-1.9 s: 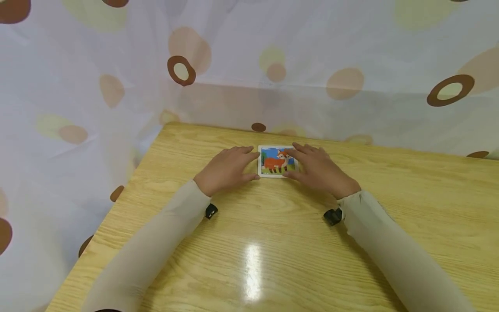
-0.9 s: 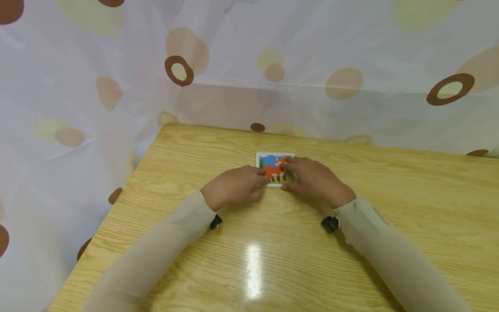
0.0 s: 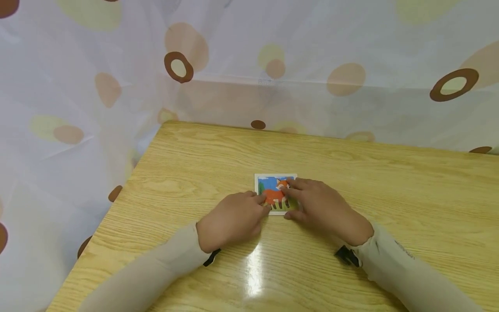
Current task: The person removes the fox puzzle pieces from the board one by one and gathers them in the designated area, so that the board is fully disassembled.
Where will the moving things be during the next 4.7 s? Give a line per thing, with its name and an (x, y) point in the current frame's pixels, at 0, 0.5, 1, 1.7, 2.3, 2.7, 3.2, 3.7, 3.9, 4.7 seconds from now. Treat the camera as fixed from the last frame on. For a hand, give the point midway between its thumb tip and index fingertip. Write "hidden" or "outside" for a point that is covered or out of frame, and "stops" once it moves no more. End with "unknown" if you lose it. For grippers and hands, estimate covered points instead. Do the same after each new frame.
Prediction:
white-framed fox puzzle board: (276, 194) (279, 211) (280, 222) stops
puzzle piece with treetop and sky: (264, 183) (264, 183) (264, 183) (264, 183) (264, 183) (265, 207) (264, 208) (264, 207) (264, 206) (285, 174)
left hand: (267, 213) (267, 229) (266, 240) (263, 224) (264, 218) (263, 218) (265, 216) (266, 215) (266, 215) (262, 219)
right hand: (287, 200) (290, 217) (289, 228) (272, 206) (269, 206) (267, 207) (269, 204) (268, 205) (268, 205) (288, 174)

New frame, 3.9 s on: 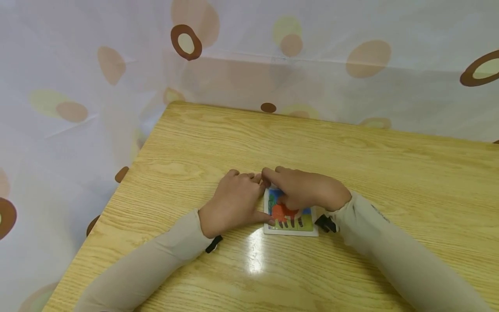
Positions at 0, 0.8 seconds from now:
puzzle piece with treetop and sky: (274, 194) (297, 162)
right hand: (277, 193) (299, 162)

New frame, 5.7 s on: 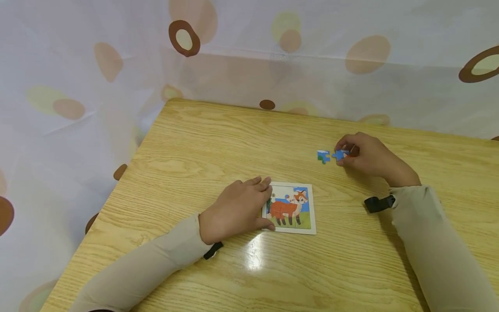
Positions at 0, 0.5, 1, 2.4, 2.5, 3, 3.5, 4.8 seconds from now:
puzzle piece with fox face: (301, 194) (301, 194) (301, 194) (293, 190) (293, 190) (293, 190) (293, 185) (363, 159)
right hand: (338, 158) (342, 157) (332, 155) (297, 188) (297, 189) (297, 187) (296, 179) (363, 154)

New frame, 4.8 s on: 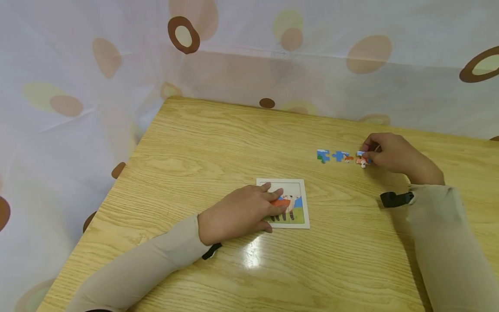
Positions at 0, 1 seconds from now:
right hand: (363, 154) (348, 149)

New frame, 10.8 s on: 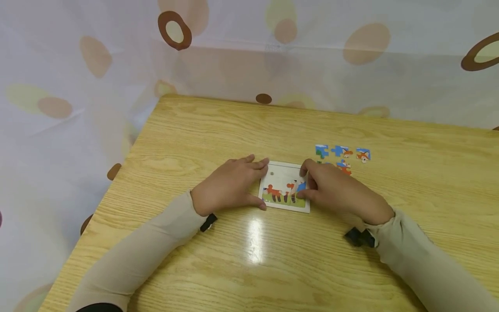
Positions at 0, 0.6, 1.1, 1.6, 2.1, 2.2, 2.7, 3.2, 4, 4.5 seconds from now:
puzzle piece with fox chest and blue sky: (299, 186) (298, 186) (303, 178) (363, 165) (372, 168) (371, 168) (366, 170) (365, 172) (358, 171) (367, 172)
right hand: (303, 185) (303, 188) (309, 178) (364, 164) (376, 165) (376, 165) (367, 172) (367, 173) (355, 171) (296, 176)

